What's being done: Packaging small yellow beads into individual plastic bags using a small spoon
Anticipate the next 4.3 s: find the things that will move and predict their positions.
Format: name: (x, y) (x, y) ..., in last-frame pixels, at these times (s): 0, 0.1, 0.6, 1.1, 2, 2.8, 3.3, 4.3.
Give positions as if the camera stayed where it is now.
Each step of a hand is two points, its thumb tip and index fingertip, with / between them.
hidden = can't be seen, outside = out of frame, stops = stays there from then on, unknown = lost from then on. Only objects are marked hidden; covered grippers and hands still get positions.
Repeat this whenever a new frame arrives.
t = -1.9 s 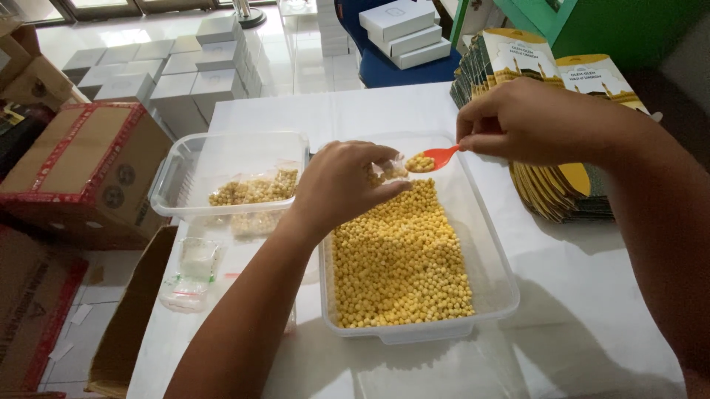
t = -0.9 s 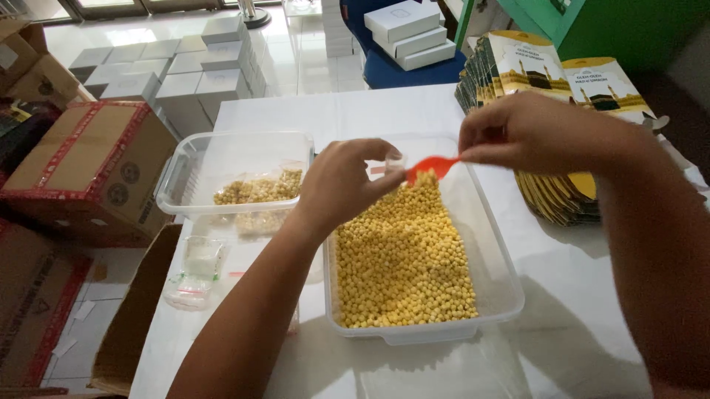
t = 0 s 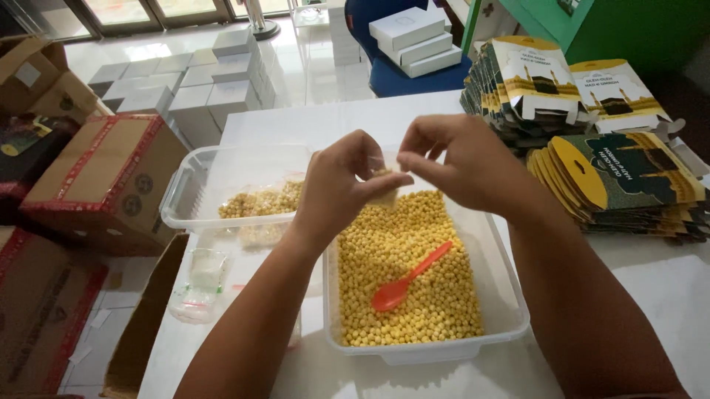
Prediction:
small clear zip bag: (384, 183) (392, 173) (399, 172) (400, 180) (391, 171) (243, 140) hidden hidden
left hand: (412, 183)/(381, 167) (401, 154)/(388, 156) (389, 152)/(387, 152) (395, 158)/(392, 158) (384, 155)/(383, 160) (244, 137)/(224, 110) (289, 347)/(280, 324) (358, 154)/(349, 115)
right hand: (393, 162)/(403, 165) (406, 149)/(409, 153) (414, 149)/(416, 156) (400, 160)/(405, 165) (410, 158)/(413, 165) (393, 162)/(416, 174) (395, 157)/(420, 168) (400, 181)/(385, 165)

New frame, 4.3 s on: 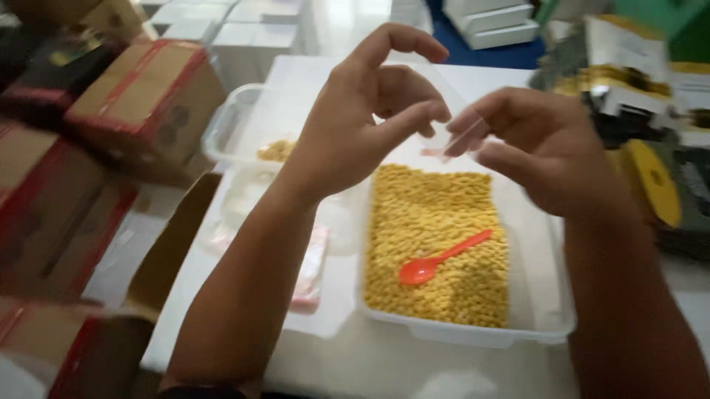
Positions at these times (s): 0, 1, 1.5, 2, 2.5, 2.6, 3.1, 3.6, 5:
small clear zip bag: (433, 105) (459, 151) (465, 131) (463, 137) (476, 126) (477, 126) (475, 129) (481, 138) (469, 139)
left hand: (439, 108)/(439, 61) (473, 139)/(452, 168) (483, 148)/(440, 154) (450, 150)/(441, 151) (482, 148)/(489, 98) (481, 150)/(490, 99) (489, 140)/(487, 102) (491, 146)/(496, 120) (479, 162)/(480, 123)
right hand: (472, 150)/(455, 130) (451, 161)/(464, 165) (459, 146)/(463, 152) (470, 144)/(481, 152) (488, 127)/(503, 117) (490, 122)/(499, 120) (484, 118)/(489, 130) (490, 133)/(508, 133) (496, 127)/(499, 147)

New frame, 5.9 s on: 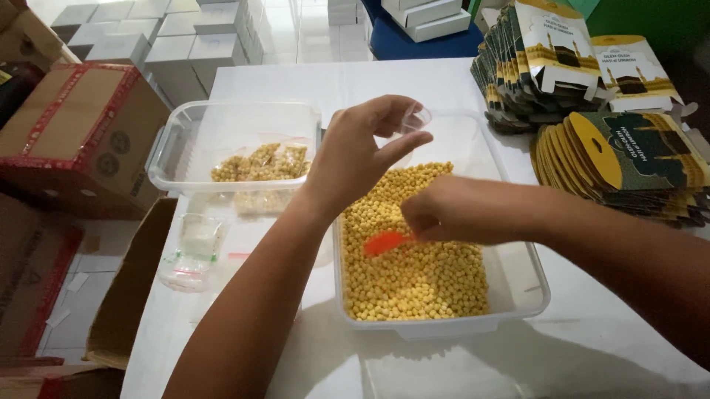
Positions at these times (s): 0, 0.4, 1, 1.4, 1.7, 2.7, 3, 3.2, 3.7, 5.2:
orange plastic spoon: (397, 239) (413, 228) (436, 217) (463, 201) (485, 151) (502, 114) (412, 200) (397, 237) (437, 206) (442, 187)
small clear zip bag: (413, 122) (413, 126) (411, 135) (411, 137) (411, 147) (413, 137) (397, 110) (399, 108) (401, 116) (404, 128)
left hand: (431, 135)/(422, 109) (431, 140)/(424, 113) (433, 158)/(425, 118) (429, 162)/(425, 114) (432, 169)/(429, 137) (432, 151)/(423, 128) (421, 118)/(408, 93) (421, 111)/(409, 93) (422, 119)/(411, 99) (426, 116)/(408, 102)
right hand: (418, 241)/(424, 243) (430, 212)/(435, 221) (452, 212)/(457, 217) (478, 197)/(483, 200) (505, 148)/(508, 146) (522, 123)/(552, 130) (437, 185)/(435, 188) (398, 222)/(409, 232) (456, 191)/(450, 196) (460, 175)/(477, 190)

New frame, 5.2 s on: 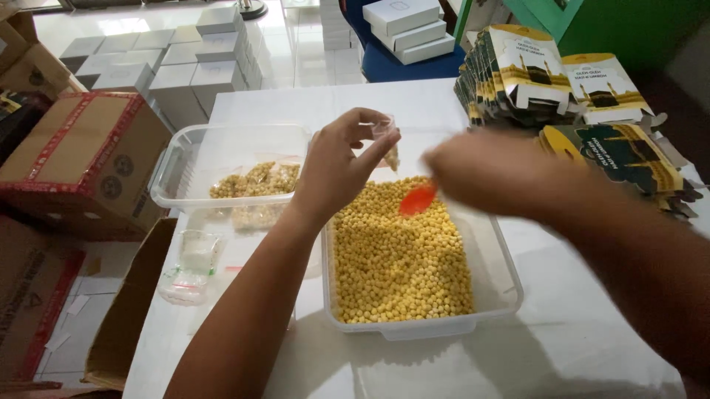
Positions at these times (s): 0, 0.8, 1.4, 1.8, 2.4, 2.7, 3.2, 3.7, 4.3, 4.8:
orange plastic spoon: (423, 197) (422, 205) (450, 144) (446, 146) (442, 142) (442, 145) (432, 141) (442, 155) (406, 246) (406, 246)
small clear zip bag: (386, 144) (383, 135) (391, 164) (387, 163) (395, 164) (397, 164) (394, 165) (392, 163) (388, 173) (405, 156)
left hand: (404, 134)/(389, 121) (398, 137)/(390, 125) (414, 178)/(404, 155) (416, 178)/(406, 152) (419, 178)/(406, 156) (418, 176)/(403, 156) (417, 173)/(402, 158) (410, 161)/(389, 156) (414, 161)/(379, 159) (400, 139)/(392, 140)
right hand: (441, 187)/(458, 200) (436, 198)/(437, 201) (470, 141)/(481, 142) (464, 142)/(478, 146) (475, 136)/(484, 143) (465, 137)/(485, 144) (453, 139)/(460, 142) (458, 155)/(475, 161) (401, 156)/(401, 163) (413, 139)/(419, 145)

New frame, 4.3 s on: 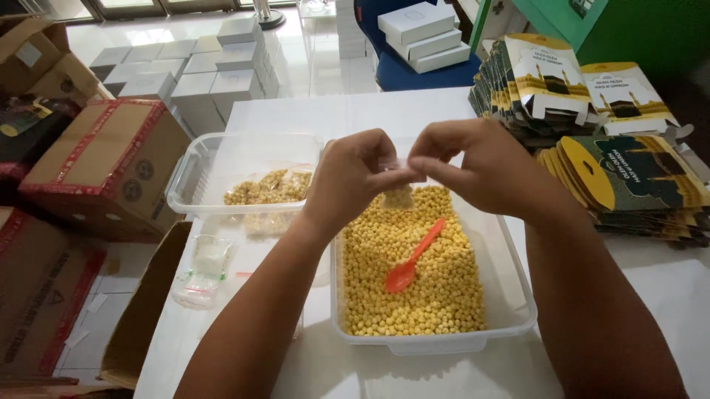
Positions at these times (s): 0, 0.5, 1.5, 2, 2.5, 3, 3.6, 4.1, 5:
small clear zip bag: (397, 185) (414, 169) (413, 164) (416, 170) (417, 174) (412, 172) (379, 153) hidden hidden
left hand: (423, 174)/(387, 171) (409, 151)/(401, 153) (406, 148)/(402, 149) (409, 154)/(407, 155) (411, 155)/(409, 156) (404, 153)/(401, 154) (379, 128)/(380, 129) (247, 149)/(231, 103) (265, 306)/(248, 305)
right hand: (410, 168)/(410, 175) (422, 152)/(428, 157) (428, 145)/(427, 150) (417, 154)/(422, 159) (407, 153)/(417, 161) (419, 152)/(427, 157) (402, 150)/(410, 146) (387, 182)/(409, 185) (399, 178)/(412, 178)

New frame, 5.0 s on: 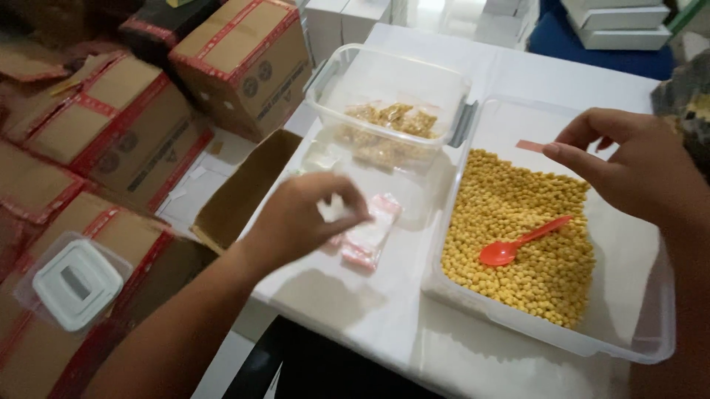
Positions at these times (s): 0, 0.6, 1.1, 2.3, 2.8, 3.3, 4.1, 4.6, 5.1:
orange plastic spoon: (521, 242) (521, 242) (521, 242) (521, 242) (521, 242) (521, 242) (521, 242) (516, 247) (519, 168)
small clear zip bag: (342, 213) (615, 100) (608, 158) (593, 141) (609, 128) (613, 131) (590, 139) (580, 127) (571, 105)
left hand: (372, 222)/(358, 214) (625, 86)/(648, 26) (637, 165)/(560, 168) (598, 136)/(572, 141) (594, 139)/(611, 95) (623, 152)/(645, 103) (620, 151)/(631, 123) (602, 147)/(587, 123) (596, 123)/(584, 92)
right hand: (548, 151)/(562, 157) (635, 122)/(618, 127) (586, 164)/(598, 178) (600, 139)/(608, 160) (619, 125)/(631, 145) (630, 129)/(644, 152) (604, 133)/(643, 157) (530, 242)/(528, 241) (549, 171)/(559, 147)

